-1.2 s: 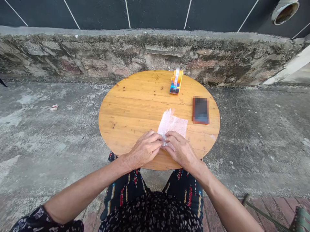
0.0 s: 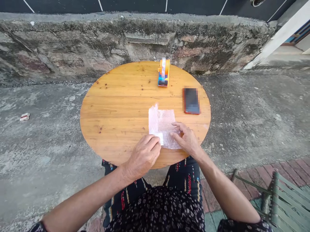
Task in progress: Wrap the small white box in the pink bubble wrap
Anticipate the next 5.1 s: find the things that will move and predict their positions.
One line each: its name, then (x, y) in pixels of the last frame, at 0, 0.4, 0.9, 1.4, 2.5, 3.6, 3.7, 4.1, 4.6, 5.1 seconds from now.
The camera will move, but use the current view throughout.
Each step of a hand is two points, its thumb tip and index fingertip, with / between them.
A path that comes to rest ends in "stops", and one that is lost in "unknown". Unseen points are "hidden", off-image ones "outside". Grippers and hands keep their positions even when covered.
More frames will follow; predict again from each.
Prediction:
pink bubble wrap sheet: (163, 128) (164, 127) (163, 127) (162, 126) (161, 124) (158, 124) stops
left hand: (159, 147)/(161, 149) (161, 149)/(162, 150) (159, 148)/(158, 152) (158, 146)/(158, 151) (158, 146)/(160, 147) (155, 148)/(162, 145) (155, 148)/(163, 145) (155, 150)/(162, 147) stops
right hand: (171, 133)/(171, 125) (183, 138)/(183, 130) (180, 141)/(181, 144) (176, 143)/(178, 150) (169, 142)/(173, 130) (166, 142)/(163, 140) (166, 141)/(163, 139) (161, 144)/(156, 139) (163, 145)/(156, 141) (161, 149)/(153, 141)

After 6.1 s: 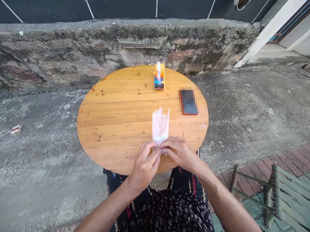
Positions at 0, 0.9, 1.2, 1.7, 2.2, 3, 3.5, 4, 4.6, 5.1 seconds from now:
left hand: (157, 153)/(164, 150) (158, 135)/(164, 134) (158, 136)/(163, 134) (161, 131)/(161, 135) (156, 130)/(159, 130) (159, 157)/(164, 142) (159, 153)/(163, 143) (158, 156)/(164, 142) (157, 151)/(163, 144) (157, 145)/(165, 137)
right hand: (164, 149)/(159, 150) (166, 149)/(161, 149) (165, 150)/(161, 150) (165, 150)/(160, 149) (165, 148)/(161, 149) (166, 149)/(161, 145) (165, 149)/(159, 140) (164, 149)/(158, 138) (164, 149)/(158, 137) (164, 138)/(155, 134)

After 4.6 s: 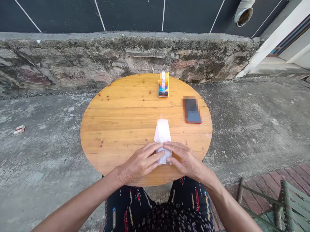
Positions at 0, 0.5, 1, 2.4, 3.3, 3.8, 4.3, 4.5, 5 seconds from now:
small white box: (164, 155) (165, 151) (164, 150) (161, 138) (161, 143) (161, 146) stops
left hand: (159, 161)/(166, 154) (160, 154)/(168, 146) (161, 150)/(167, 144) (162, 141)/(159, 132) (158, 136)/(154, 144) (156, 140)/(157, 140) (157, 145)/(159, 140) stops
right hand: (167, 159)/(161, 146) (168, 147)/(159, 143) (167, 143)/(159, 143) (162, 144)/(162, 141) (161, 138)/(163, 139) (164, 147)/(161, 140) (166, 149)/(165, 140) (166, 149)/(165, 139) (170, 147)/(167, 138)

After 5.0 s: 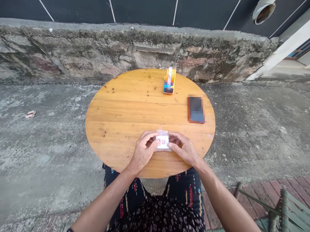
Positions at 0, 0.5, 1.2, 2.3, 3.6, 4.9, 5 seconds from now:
right hand: (170, 143)/(168, 134) (175, 142)/(170, 134) (169, 131)/(166, 133) (162, 128)/(161, 131) (163, 132)/(162, 136) (167, 139)/(162, 140) (168, 139)/(162, 139)

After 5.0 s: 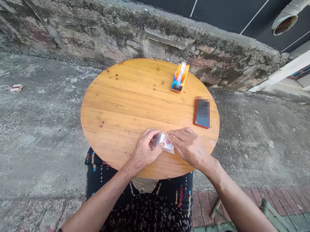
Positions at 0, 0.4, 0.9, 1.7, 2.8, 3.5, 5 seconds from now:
left hand: (160, 143)/(164, 133) (160, 144)/(164, 132) (161, 145)/(166, 128) (161, 143)/(165, 129) (159, 146)/(161, 126) (159, 146)/(163, 128) (159, 147)/(163, 128)
right hand: (173, 141)/(166, 140) (175, 141)/(167, 138) (170, 155)/(173, 129) (171, 148)/(172, 132) (165, 155)/(170, 134) (168, 151)/(173, 132) (167, 151)/(171, 132)

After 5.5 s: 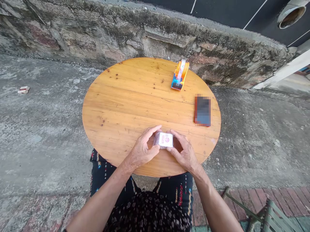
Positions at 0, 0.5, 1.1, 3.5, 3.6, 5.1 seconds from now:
left hand: (158, 145)/(162, 127) (157, 146)/(161, 126) (157, 145)/(161, 126) (114, 158)/(108, 147) (114, 158)/(108, 147) (107, 138)/(102, 136)
right hand: (168, 148)/(170, 131) (169, 150)/(173, 129) (170, 146)/(172, 129) (201, 160)/(199, 157) (206, 161)/(205, 159) (201, 157)/(204, 157)

